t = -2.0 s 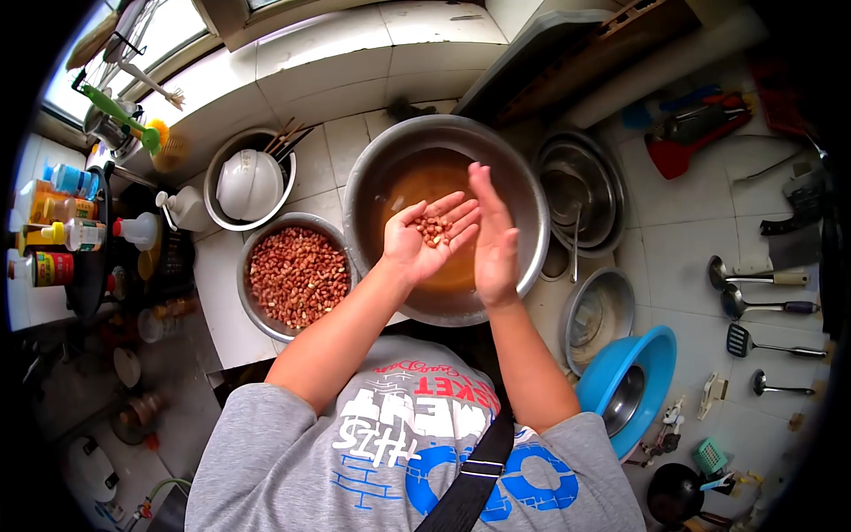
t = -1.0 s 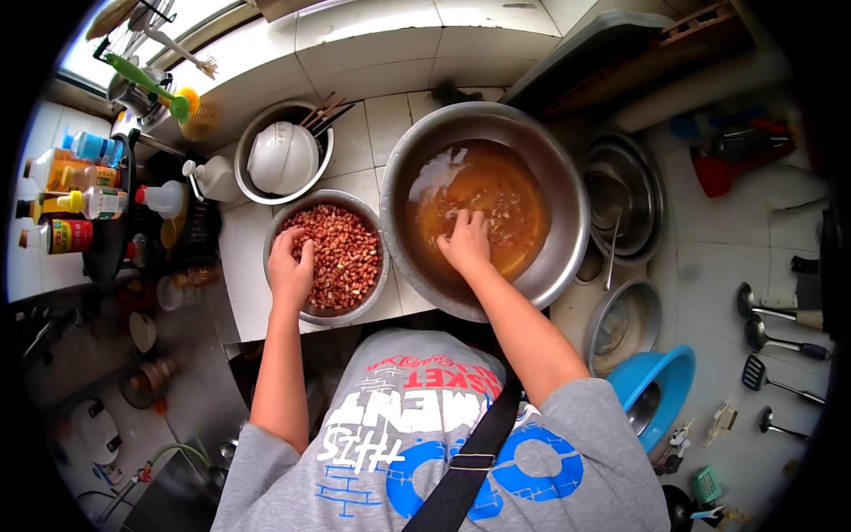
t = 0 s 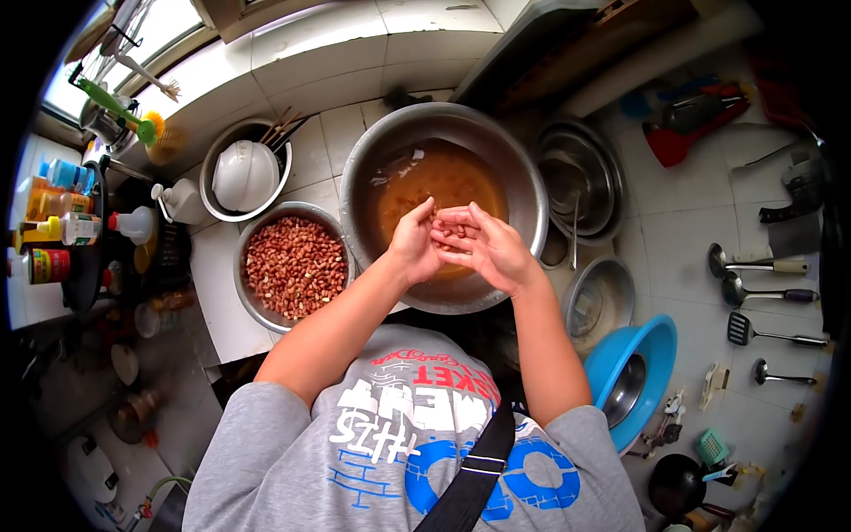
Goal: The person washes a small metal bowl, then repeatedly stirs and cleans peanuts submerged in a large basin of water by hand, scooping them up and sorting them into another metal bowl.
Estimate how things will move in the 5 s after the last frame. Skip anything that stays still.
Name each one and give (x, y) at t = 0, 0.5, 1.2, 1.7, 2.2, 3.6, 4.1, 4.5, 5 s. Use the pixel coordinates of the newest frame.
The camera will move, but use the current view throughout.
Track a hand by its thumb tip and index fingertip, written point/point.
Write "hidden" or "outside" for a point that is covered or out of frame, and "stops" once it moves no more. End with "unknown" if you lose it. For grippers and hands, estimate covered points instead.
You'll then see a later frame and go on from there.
handful of peanuts: (452, 233) (433, 230) hidden hidden hidden hidden hidden hidden hidden
handful of peanuts: hidden hidden hidden hidden hidden hidden (423, 280) (417, 275) (408, 268)
left hand: (433, 200)/(467, 207) (428, 205)/(459, 204) (246, 225)/(276, 218) (274, 238)/(273, 235) (381, 193)/(420, 196) (277, 235)/(291, 229) (252, 282)/(288, 273) (259, 298)/(290, 294) (228, 275)/(254, 278)
right hand: (474, 203)/(443, 216) (480, 209)/(446, 210) (433, 228)/(456, 215) (387, 248)/(386, 253) (438, 186)/(404, 211) (399, 242)/(403, 224) (405, 273)/(409, 280) (403, 286)/(408, 287) (420, 288)/(419, 286)

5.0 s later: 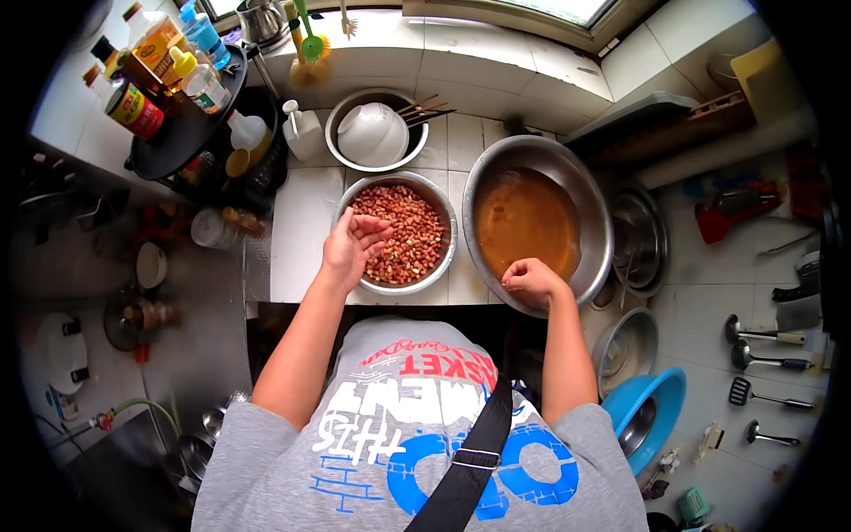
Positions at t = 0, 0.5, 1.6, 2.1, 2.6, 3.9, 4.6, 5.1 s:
handful of peanuts: hidden hidden hidden hidden hidden hidden (535, 229) (553, 230)
left hand: (348, 208)/(375, 220) (346, 190)/(364, 207) (365, 158)/(405, 165) (425, 167)/(455, 184) (475, 183)/(495, 204) (398, 200)/(422, 209) (366, 198)/(389, 210) (360, 194)/(382, 208)
right hand: (507, 285)/(506, 283) (508, 237)/(507, 235) (413, 226)/(411, 227) (543, 321)/(547, 318) (566, 338)/(571, 339) (493, 252)/(495, 237) (549, 221)/(540, 220) (571, 216)/(563, 217)

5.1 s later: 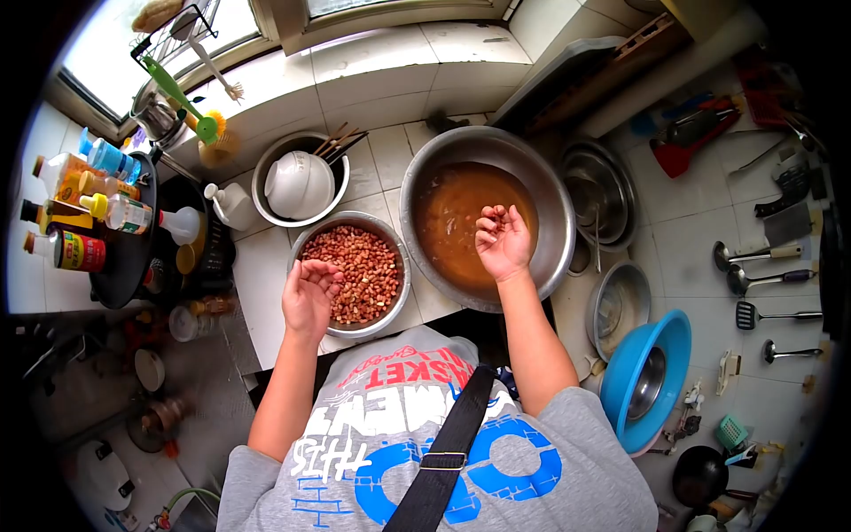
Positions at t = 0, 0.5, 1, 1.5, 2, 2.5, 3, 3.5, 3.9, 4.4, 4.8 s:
left hand: (296, 261)/(320, 267) (288, 266)/(309, 270) (278, 276)/(299, 278) (267, 288)/(289, 290) (272, 295)/(295, 296) (282, 285)/(305, 286) (294, 271)/(315, 275) (289, 270)/(311, 274) (282, 276)/(305, 279) (280, 280)/(302, 282) (288, 275)/(309, 279)
right hand: (513, 205)/(504, 211) (391, 212)/(364, 236) (369, 225)/(356, 241) (515, 220)/(526, 213) (450, 215)/(460, 201) (431, 242)/(426, 246) (457, 229)/(451, 213) (434, 232)/(432, 219) (389, 227)/(350, 235) (352, 227)/(327, 246) (359, 269)/(358, 270)

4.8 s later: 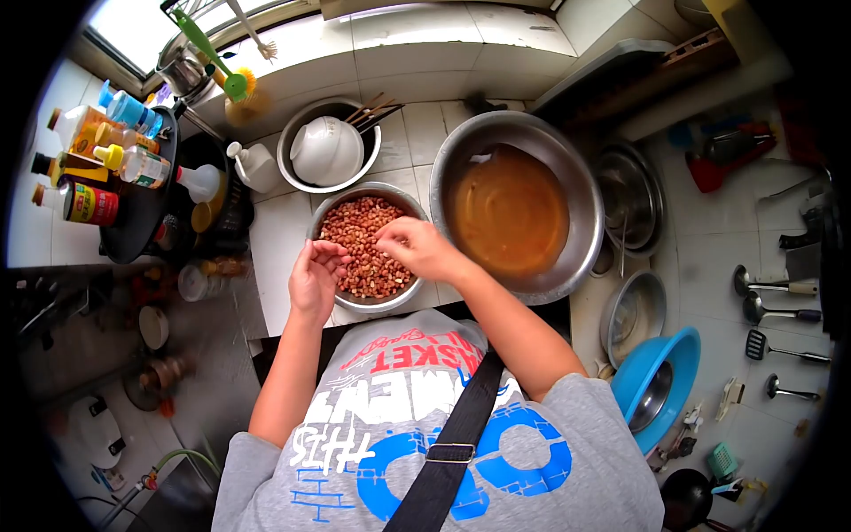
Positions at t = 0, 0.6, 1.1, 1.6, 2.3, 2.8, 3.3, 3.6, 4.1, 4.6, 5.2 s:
handful of peanuts: hidden hidden (482, 268) (505, 220) hidden hidden hidden hidden hidden hidden hidden
left hand: (307, 241)/(329, 248) (333, 234)/(354, 242) (336, 229)/(357, 238) (325, 232)/(346, 239) (320, 232)/(342, 240) (308, 236)/(330, 242) (302, 243)/(325, 247) (310, 240)/(332, 244) stops
right hand: (383, 243)/(381, 243) (529, 233)/(542, 226) (475, 251)/(473, 262) (538, 201)/(500, 202) (427, 197)/(392, 218) (505, 184)/(493, 187) (518, 209)/(526, 203) (469, 238)/(473, 235) (473, 239)/(472, 249) (473, 264)/(472, 261) (476, 273)/(476, 266)

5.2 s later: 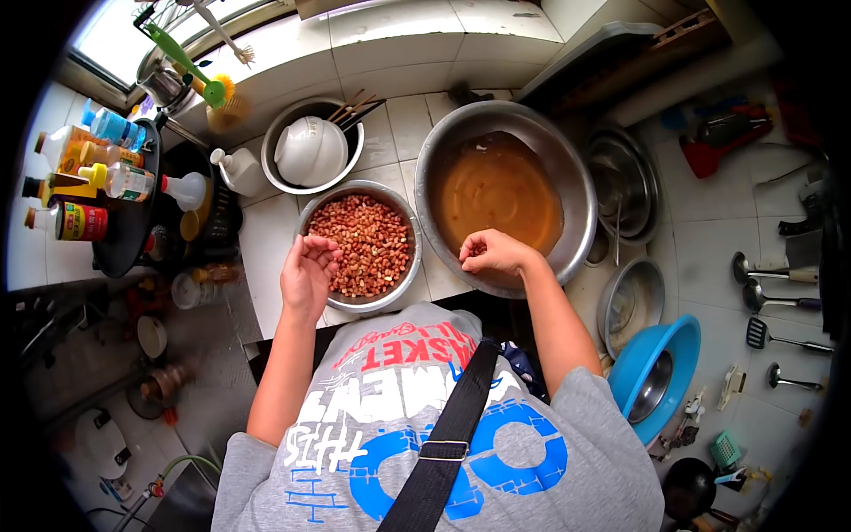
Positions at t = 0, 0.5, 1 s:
right hand: (465, 268)/(464, 261) (516, 197)/(512, 199) (488, 164)/(428, 171)

